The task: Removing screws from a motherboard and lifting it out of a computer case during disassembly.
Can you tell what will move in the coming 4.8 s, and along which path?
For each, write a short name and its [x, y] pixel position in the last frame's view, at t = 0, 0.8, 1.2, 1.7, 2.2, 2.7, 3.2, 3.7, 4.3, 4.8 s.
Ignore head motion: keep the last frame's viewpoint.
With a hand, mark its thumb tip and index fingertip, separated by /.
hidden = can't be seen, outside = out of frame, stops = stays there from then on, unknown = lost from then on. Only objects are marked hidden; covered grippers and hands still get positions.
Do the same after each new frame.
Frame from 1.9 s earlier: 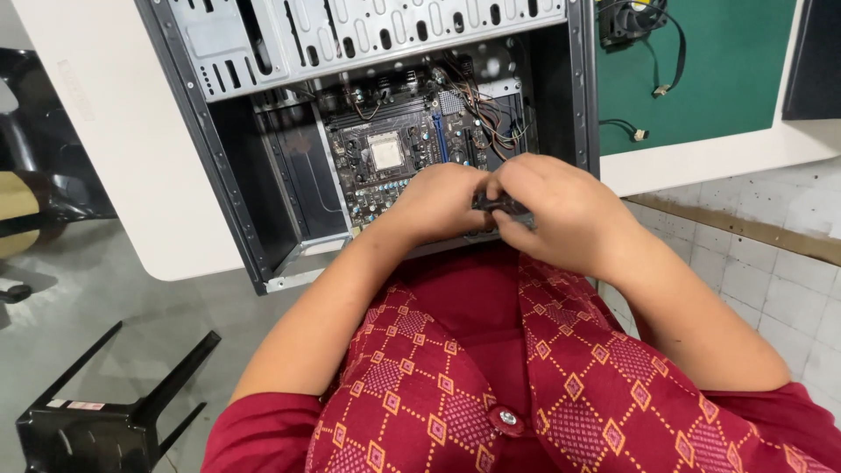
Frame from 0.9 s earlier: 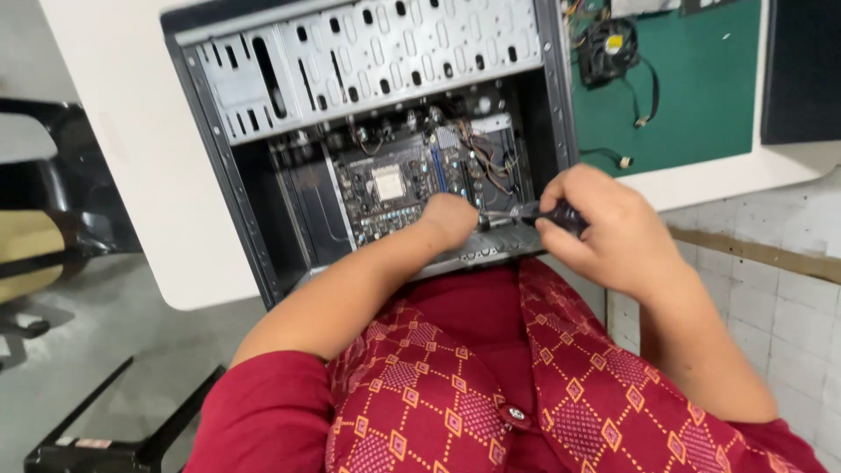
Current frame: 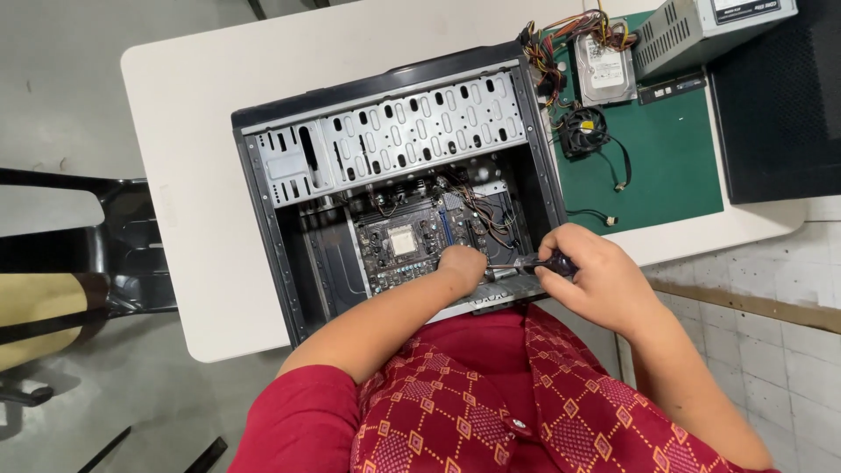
dark-handled screwdriver: [531, 263] [573, 241] [419, 281] [369, 267] [376, 258] [376, 257] [368, 266] [355, 293] [354, 301] [350, 294]
left hand: [470, 272]/[467, 276] [447, 233]/[446, 242] [367, 270]/[370, 273] [361, 284]/[362, 292] [369, 281]/[375, 280] [370, 280]/[371, 287] [369, 285]/[366, 288] [383, 308]/[361, 302] [384, 296]/[363, 298] [378, 299]/[365, 296]
right hand: [541, 269]/[545, 259] [590, 245]/[611, 224] [426, 286]/[428, 265] [349, 273]/[352, 256] [362, 260]/[365, 246] [362, 259]/[365, 245] [352, 271]/[350, 251] [330, 328]/[339, 288] [361, 313]/[346, 319] [363, 308]/[354, 310]

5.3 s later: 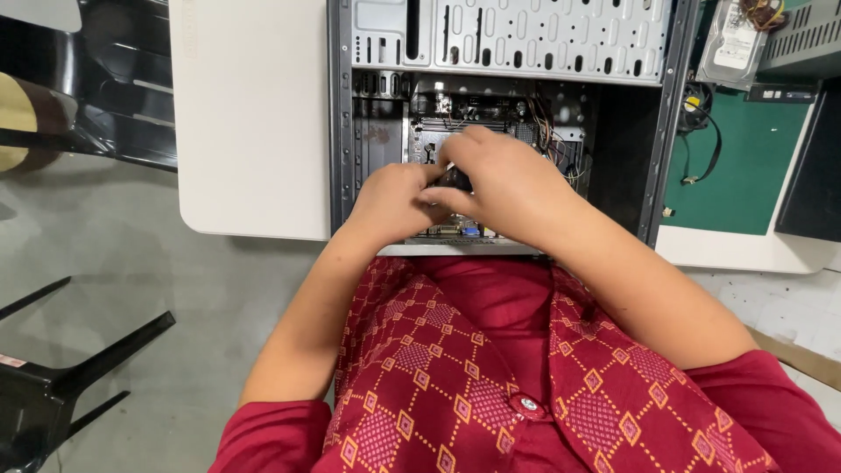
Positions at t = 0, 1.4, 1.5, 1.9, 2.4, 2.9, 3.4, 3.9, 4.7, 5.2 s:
dark-handled screwdriver: [453, 179] [455, 182] [449, 194] [441, 191] [443, 180] [531, 171] [591, 145] [617, 147] [616, 124] [542, 114]
left hand: [452, 201]/[429, 204] [454, 207]/[442, 196] [455, 209]/[437, 200] [450, 206]/[429, 198] [450, 189]/[437, 191] [427, 147]/[433, 150] [464, 107]/[455, 144] [454, 97]/[434, 133] [418, 89]/[421, 118] [398, 60]/[417, 100]
right hand: [429, 199]/[444, 170] [444, 190]/[452, 162] [453, 208]/[444, 190] [447, 203]/[435, 182] [438, 191]/[438, 162] [550, 176]/[554, 141] [622, 152]/[659, 114] [634, 155]/[698, 116] [633, 104]/[679, 102] [542, 106]/[595, 86]

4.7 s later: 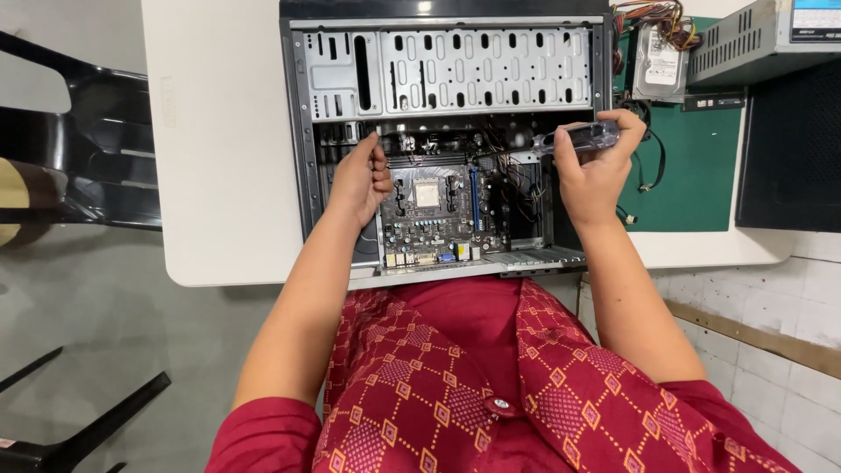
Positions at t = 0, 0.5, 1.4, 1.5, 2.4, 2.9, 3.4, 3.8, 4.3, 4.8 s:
dark-handled screwdriver: [552, 146] [478, 145] [408, 149] [408, 148] [399, 148] [381, 129] [387, 140] [383, 154] [380, 149] [371, 144]
left hand: [375, 134]/[381, 158] [350, 112]/[371, 144] [303, 112]/[324, 150] [303, 112]/[324, 150] [302, 111]/[323, 151] [337, 120]/[357, 124] [399, 161]/[398, 136] [395, 165]/[387, 160] [390, 159]/[391, 149] [394, 153]/[386, 121]
right hand: [563, 127]/[601, 121] [476, 138]/[518, 117] [397, 155]/[416, 127] [396, 155]/[415, 128] [386, 155]/[405, 128] [367, 139]/[375, 79] [389, 152]/[394, 133] [391, 164]/[378, 160] [384, 158]/[355, 160] [390, 155]/[351, 149]

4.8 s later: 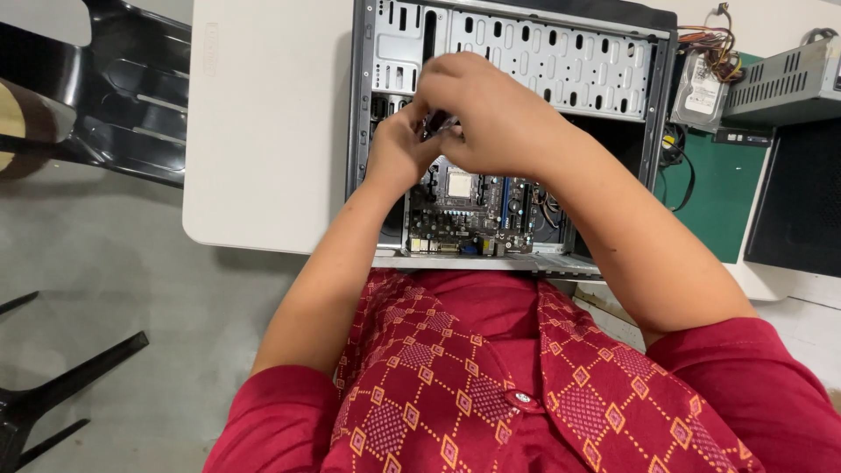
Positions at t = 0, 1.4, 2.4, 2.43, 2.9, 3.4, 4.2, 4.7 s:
left hand: [451, 135]/[444, 101] [448, 133]/[448, 116] [447, 135]/[437, 133] [448, 135]/[440, 130] [441, 145]/[424, 142] [446, 143]/[444, 136] [442, 141]/[438, 146] [449, 146]/[440, 149]
right hand: [461, 133]/[422, 120] [436, 109]/[452, 95] [440, 133]/[429, 113] [440, 129]/[440, 109] [461, 130]/[434, 134] [450, 119]/[450, 108] [447, 110]/[453, 109] [433, 126]/[456, 92]

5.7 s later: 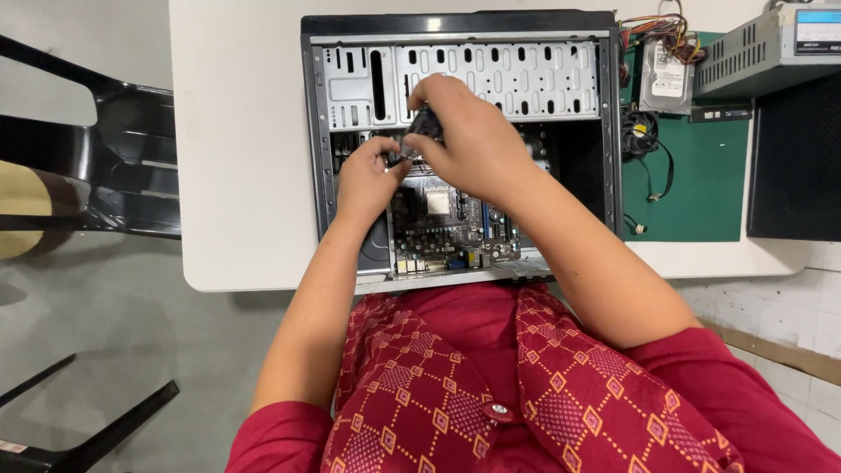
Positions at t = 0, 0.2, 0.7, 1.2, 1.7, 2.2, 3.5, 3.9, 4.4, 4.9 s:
dark-handled screwdriver: [415, 137] [426, 136] [483, 138] [504, 146] [503, 148] [503, 151] [629, 174] hidden hidden hidden
left hand: [409, 164]/[401, 156] [405, 165]/[400, 161] [385, 183]/[378, 181] [389, 176]/[386, 179] [388, 170]/[388, 176] [389, 175]/[388, 182] [399, 169]/[405, 168] [402, 186]/[408, 190] stops
right hand: [413, 139]/[417, 108] [422, 143]/[431, 108] [494, 115]/[511, 99] [540, 120]/[548, 120] [538, 120]/[548, 119] [537, 121]/[548, 120] [641, 210]/[645, 216] [582, 224]/[587, 223] [585, 216]/[596, 201] [583, 196]/[588, 186]

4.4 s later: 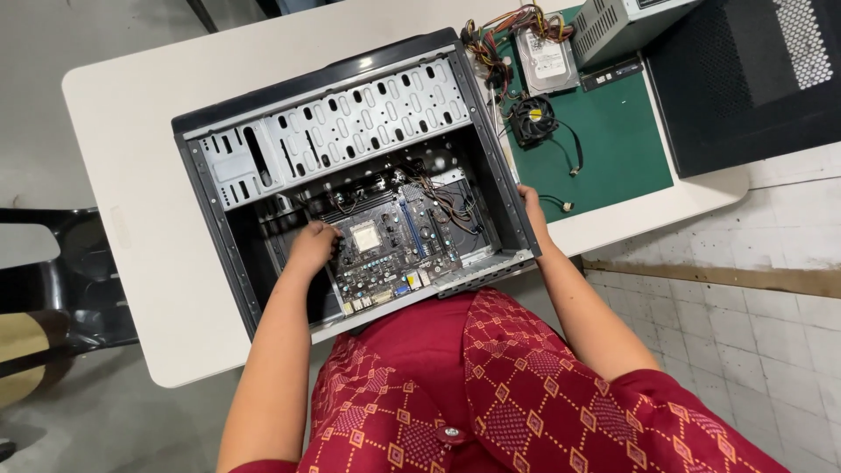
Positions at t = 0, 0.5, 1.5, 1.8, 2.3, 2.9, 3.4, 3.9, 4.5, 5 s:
blue and yellow paintbrush: hidden hidden [518, 168] [519, 168] [524, 185] stops
left hand: [330, 233]/[337, 237] [334, 233]/[339, 237] [332, 238]/[336, 242] [333, 224]/[340, 220] [457, 231]/[435, 226] [466, 249]/[455, 214] [329, 202]/[336, 197] [332, 218]/[339, 216] [329, 219]/[338, 219] [331, 225]/[340, 226]
right hand: [512, 206]/[519, 188] [505, 187]/[509, 175] [528, 177]/[539, 181] [519, 187]/[523, 172] [428, 189]/[410, 204] [419, 228]/[414, 222] [469, 129]/[471, 129] [524, 77]/[513, 81] [516, 80]/[510, 82] [560, 87]/[559, 80]

